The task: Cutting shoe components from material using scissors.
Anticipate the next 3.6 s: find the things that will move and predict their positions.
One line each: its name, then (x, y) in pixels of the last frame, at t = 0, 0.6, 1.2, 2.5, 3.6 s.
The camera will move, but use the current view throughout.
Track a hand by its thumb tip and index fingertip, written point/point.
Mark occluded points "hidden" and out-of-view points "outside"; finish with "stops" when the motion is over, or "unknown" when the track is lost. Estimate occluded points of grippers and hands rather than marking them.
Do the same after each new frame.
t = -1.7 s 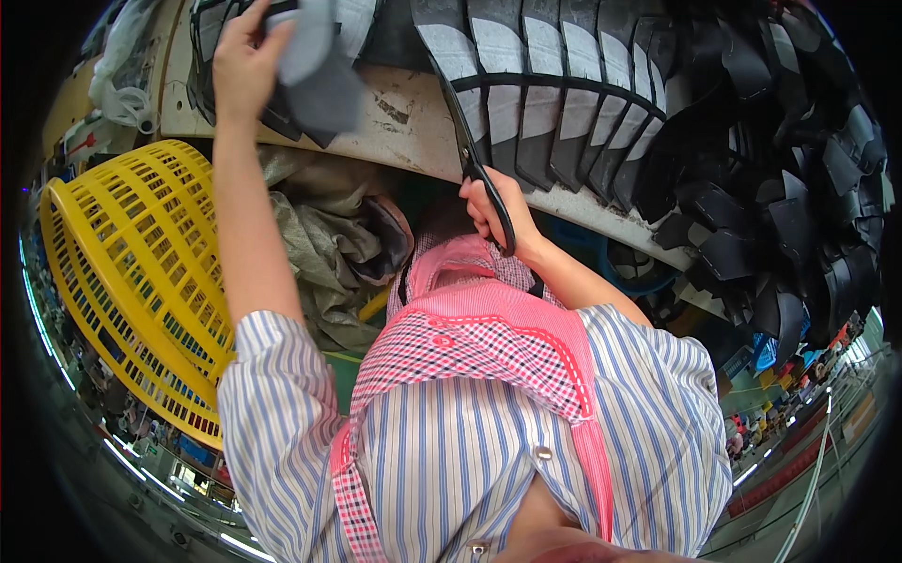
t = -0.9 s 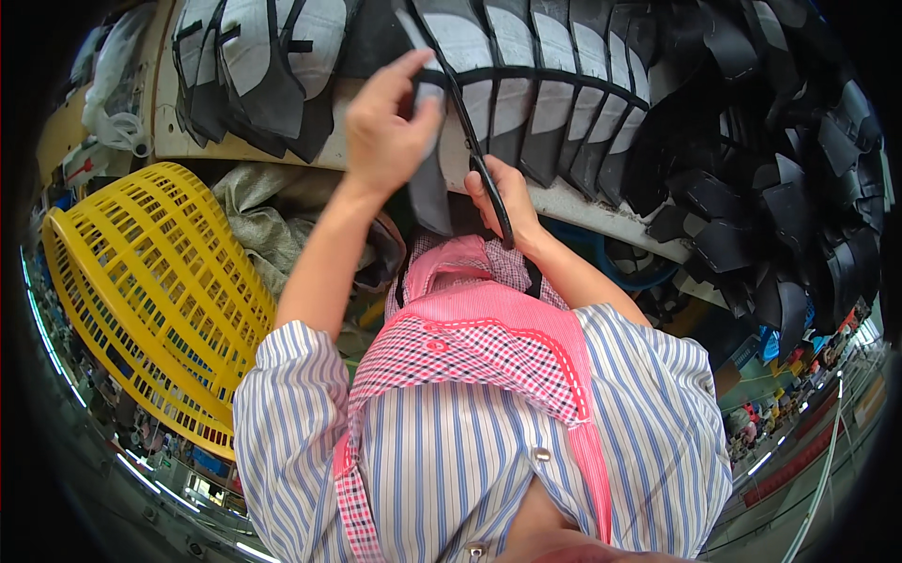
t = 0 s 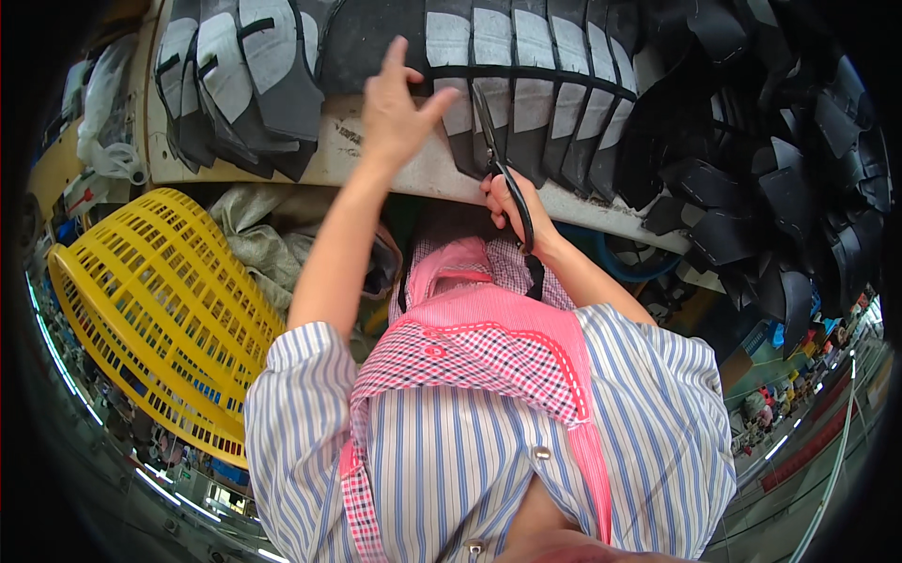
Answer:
black scissors: (496, 160) (496, 155) (518, 145) (553, 151) (678, 198)
grey and black shoe piece: (450, 72) (344, 64) (313, 53) hidden hidden
grey and black shoe piece: (492, 70) (492, 70) (486, 78) (279, 11) hidden
grey and black shoe piece: (534, 73) (534, 73) (534, 73) (345, 40) hidden
left hand: (440, 87)/(402, 37) (355, 63)/(333, 24) (487, 103)/(489, 51) (352, 52)/(312, 18) (609, 106)/(558, 46)
right hand: (493, 176)/(493, 196) (498, 175)/(495, 195) (515, 160)/(511, 184) (552, 172)/(546, 191) (656, 209)/(649, 204)

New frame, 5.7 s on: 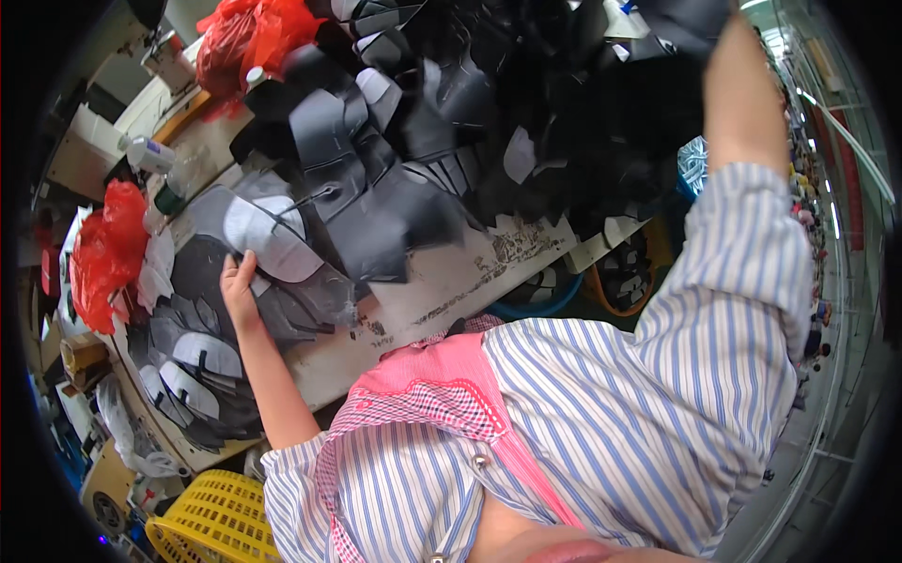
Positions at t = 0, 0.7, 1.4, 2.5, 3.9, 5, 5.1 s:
black scissors: hidden (461, 278) (361, 318) (398, 295) (350, 293) (415, 302) (401, 297)
grey and black shoe piece: (271, 236) (314, 266) (301, 277) (202, 359) hidden hidden hidden
pair of grey and black shoe pieces: hidden hidden (333, 263) (333, 263) (305, 277) (215, 343) (215, 343)
grey and black shoe piece: hidden hidden hidden hidden (375, 217) (363, 206) (335, 236)
left hand: (252, 255)/(253, 245) (309, 290)/(304, 287) (295, 293)/(283, 278) (217, 364)/(185, 364) (305, 286)/(296, 280) (372, 216)/(364, 210) (333, 237)/(333, 231)

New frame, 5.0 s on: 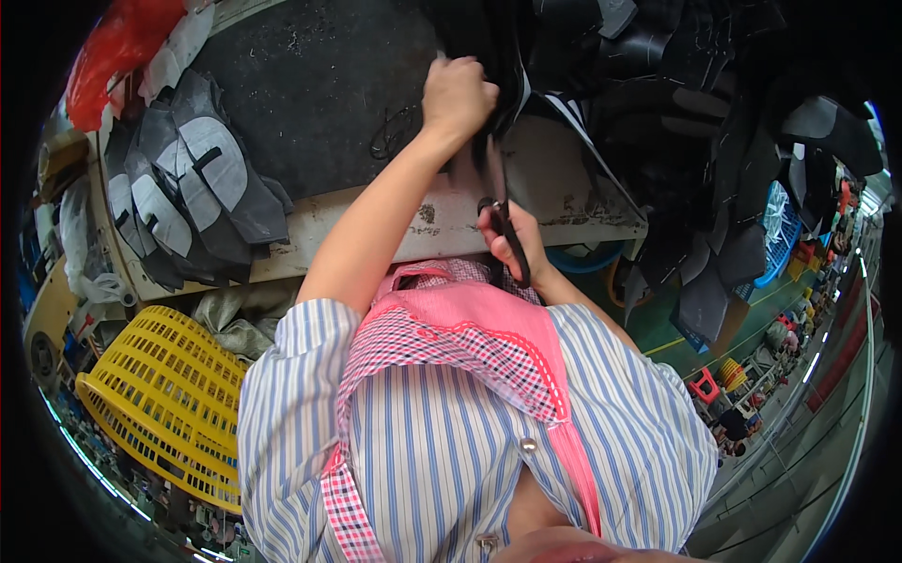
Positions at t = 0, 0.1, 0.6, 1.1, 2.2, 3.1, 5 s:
black scissors: (500, 211) (485, 195) (446, 153) (538, 216) (623, 214) (759, 124) hidden
grey and black shoe piece: (486, 70) (440, 85) (398, 111) (227, 156) (227, 156) (227, 156) hidden
long strip of linked shoe pieces: hidden hidden hidden (525, 86) (518, 105) (643, 123) (733, 88)
left hand: (489, 86)/(481, 75) (435, 85)/(436, 79) (372, 130)/(375, 122) (509, 99)/(470, 57) (463, 88)/(436, 35) (543, 116)/(580, 93) outside
right hand: (495, 244)/(487, 229) (479, 227)/(474, 223) (441, 170)/(447, 194) (518, 244)/(512, 229) (589, 223)/(607, 222) (725, 119)/(772, 131) unknown

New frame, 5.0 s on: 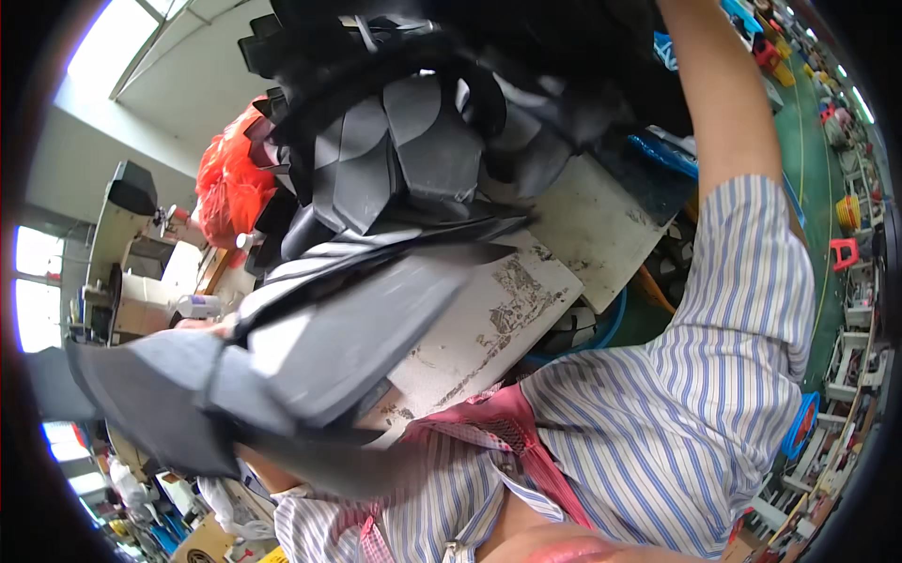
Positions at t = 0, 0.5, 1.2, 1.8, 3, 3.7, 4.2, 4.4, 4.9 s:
black scissors: hidden hidden (350, 393) (318, 329) (440, 428) (426, 477) (434, 476) (426, 477) (448, 436)
long strip of linked shoe pieces: (366, 239) (325, 303) (349, 410) (357, 374) (345, 409) (341, 452) (345, 452) (346, 449) (354, 425)
bunch of grey and black shoe pieces: hidden hidden hidden hidden (382, 447) (380, 495) (386, 493) (388, 487) (392, 478)
left hand: (205, 329)/(204, 317) (227, 395)/(219, 386) (370, 452)/(372, 435) (399, 425)/(400, 434) (387, 448)/(379, 451) (399, 492)/(390, 494) (401, 489)/(393, 493) (406, 486)/(396, 485) (410, 466)/(409, 462)
right hand: outside (575, 25)/(584, 27) (357, 415)/(352, 388) (330, 345)/(316, 321) (446, 443)/(462, 432) (425, 479)/(454, 478) (432, 480)/(462, 479) (422, 480)/(452, 481) (460, 448)/(465, 429)

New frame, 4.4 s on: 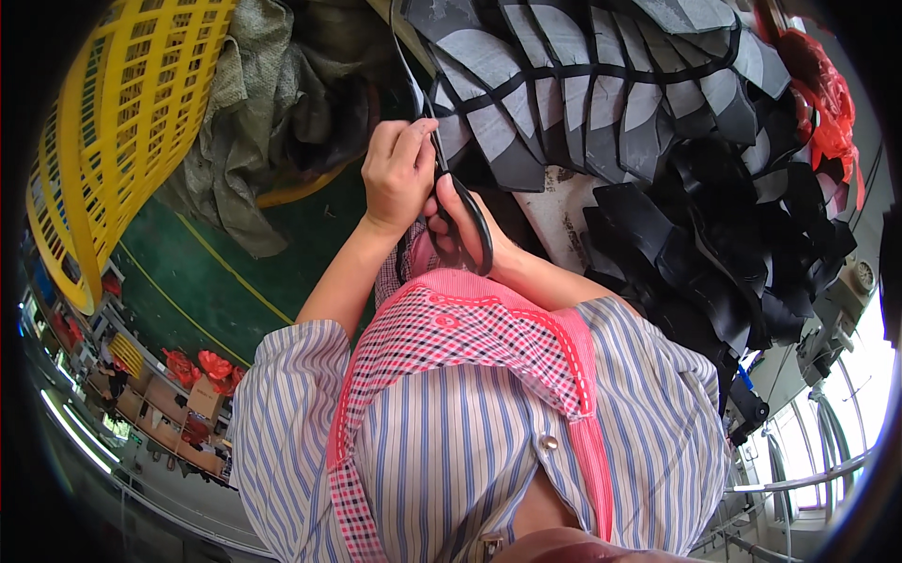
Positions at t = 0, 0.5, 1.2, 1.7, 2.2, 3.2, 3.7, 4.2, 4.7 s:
black scissors: (444, 176) (495, 200) (483, 177) (501, 172) (463, 129) (479, 111) (456, 111) (490, 145) (484, 130)
long strip of linked shoe pieces: (564, 73) (570, 78) (570, 78) (584, 85) (579, 74) (605, 36) (630, 54) stops
bunch of grey and black shoe pieces: (419, 101) (412, 88) (376, 114) (428, 111) (396, 88) hidden hidden hidden hidden
grey and black shoe piece: hidden hidden hidden hidden hidden (430, 1) (422, 20) outside hidden
left hand: (424, 138)/(433, 125) (452, 136)/(444, 122) (388, 122)/(400, 104) (452, 128)/(433, 131) (401, 97)/(378, 101) (446, 22)/outside (440, 61)/(419, 19) outside (471, 72)/(469, 54)
right hand: (448, 178)/(434, 217) (485, 226)/(501, 222) (481, 210)/(492, 205) (490, 202)/(506, 202) (444, 158)/(487, 151) (479, 134)/(468, 149) (449, 130)/(442, 158) (484, 164)/(471, 179) (468, 158)/(470, 174)

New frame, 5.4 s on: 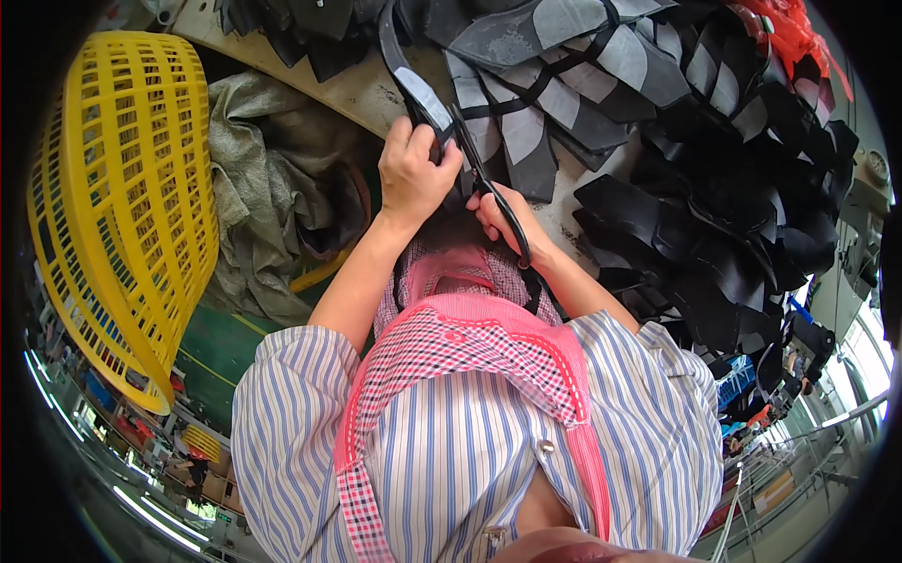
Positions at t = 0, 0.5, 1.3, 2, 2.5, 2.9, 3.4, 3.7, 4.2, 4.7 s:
black scissors: (479, 175) (535, 185) (610, 126) (390, 178) (373, 161) (412, 165) (382, 157) (420, 178) (407, 168) (416, 176)
long strip of linked shoe pieces: (571, 68) (571, 68) (488, 67) (457, 88) (460, 91) (486, 84) (500, 83) stops
pair of grey and black shoe pieces: (427, 110) (298, 2) hidden hidden hidden hidden hidden hidden hidden hidden
bunch of grey and black shoe pieces: (476, 113) (476, 113) (343, 115) (307, 129) (303, 140) (315, 111) (299, 103) (297, 106) (332, 101) (345, 109)
left hand: (448, 144)/(431, 148) outside (368, 120)/(322, 108) (340, 149)/(321, 137) (324, 151)/(321, 145) (358, 125)/(339, 131) (335, 131)/(330, 104) (354, 123)/(343, 110) (375, 131)/(357, 106) (371, 149)/(381, 138)
right hand: (480, 199)/(477, 214) (532, 211)/(526, 219) (573, 142)/(606, 136) (389, 205)/(404, 207) (370, 200)/(406, 179) (414, 185)/(420, 198) (388, 180)/(396, 207) (428, 189)/(423, 214) (406, 186)/(411, 212) (413, 200)/(426, 217)

